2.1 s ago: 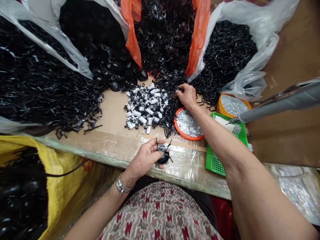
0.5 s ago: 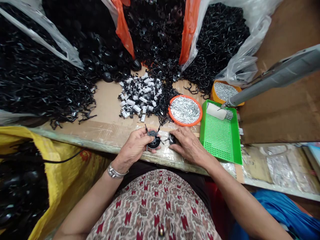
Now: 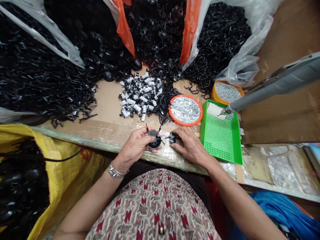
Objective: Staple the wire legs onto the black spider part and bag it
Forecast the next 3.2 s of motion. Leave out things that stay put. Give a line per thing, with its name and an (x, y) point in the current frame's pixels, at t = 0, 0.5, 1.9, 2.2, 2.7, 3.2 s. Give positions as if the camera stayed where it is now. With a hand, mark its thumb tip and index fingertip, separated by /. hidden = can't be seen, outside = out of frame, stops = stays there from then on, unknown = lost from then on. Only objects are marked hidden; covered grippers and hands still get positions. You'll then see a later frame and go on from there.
black plastic spider body with legs: (154, 139) (161, 142) (165, 140) (170, 144) (184, 152) (183, 152)
small black spider cover piece: (173, 139) (166, 140) hidden hidden hidden hidden
grey electric screwdriver: (278, 85) (278, 85) hidden (273, 71) (280, 116) (283, 134)
left hand: (159, 137)/(157, 132) (166, 140)/(166, 135) (167, 138)/(164, 138) (176, 145)/(172, 136) (190, 153)/(187, 146) (189, 153)/(186, 145)
right hand: (173, 144)/(171, 134) (166, 148)/(167, 135) unknown

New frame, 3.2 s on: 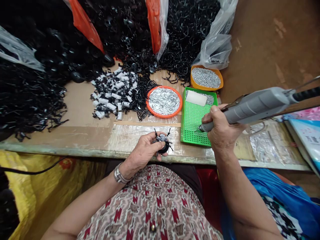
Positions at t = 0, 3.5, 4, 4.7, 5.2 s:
grey electric screwdriver: (250, 109) hidden (196, 104) hidden hidden

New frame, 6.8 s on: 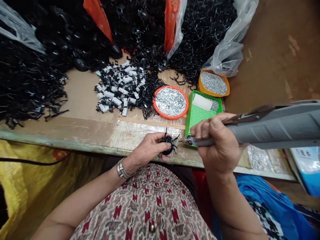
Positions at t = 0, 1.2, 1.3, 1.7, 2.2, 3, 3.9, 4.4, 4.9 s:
grey electric screwdriver: (265, 129) (232, 122) (234, 122) (284, 125) (269, 129) (277, 135) (235, 137) hidden hidden
left hand: (174, 146)/(174, 140) (174, 148)/(174, 147) (175, 148)/(175, 146) (173, 146)/(173, 140) stops
right hand: (211, 118)/(214, 123) (166, 133)/(178, 136) (171, 128)/(181, 131) (229, 113)/(232, 119) (228, 116)/(227, 122) (221, 120)/(224, 126) (186, 132)/(192, 131) (165, 156)/(173, 147) (166, 156)/(177, 149)

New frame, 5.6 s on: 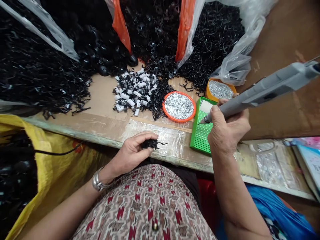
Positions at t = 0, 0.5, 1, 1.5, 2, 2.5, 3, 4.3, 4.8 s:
grey electric screwdriver: (258, 93) (258, 66) stops
small white and black gearbox: hidden hidden hidden hidden (132, 125) (135, 126) (146, 134) (152, 137) (154, 138)
thin metal axle pin: hidden hidden hidden hidden (158, 125) (151, 132) (152, 132) hidden hidden
right hand: (215, 106)/(229, 97) (203, 111)/(223, 95) (181, 110)/(183, 105) (182, 109)/(181, 110) (161, 125)/(160, 126) (154, 133)/(153, 133) (155, 132)/(154, 133) (154, 135)/(155, 134) (156, 136)/(156, 135)

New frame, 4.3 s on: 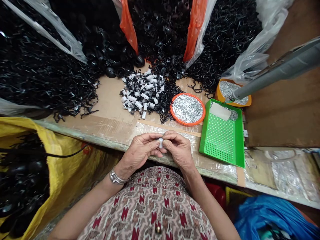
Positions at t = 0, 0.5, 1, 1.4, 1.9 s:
small white and black gearbox: (161, 143) (162, 144) (162, 140) (162, 137) (159, 131)
left hand: (163, 143)/(163, 137) (164, 145)/(164, 138) (163, 145)/(161, 136) (165, 142)/(163, 133) (161, 135)/(164, 130)
right hand: (163, 141)/(164, 140) (165, 142)/(164, 140) (165, 142)/(164, 139) (162, 141)/(164, 133) (162, 135)/(162, 131)

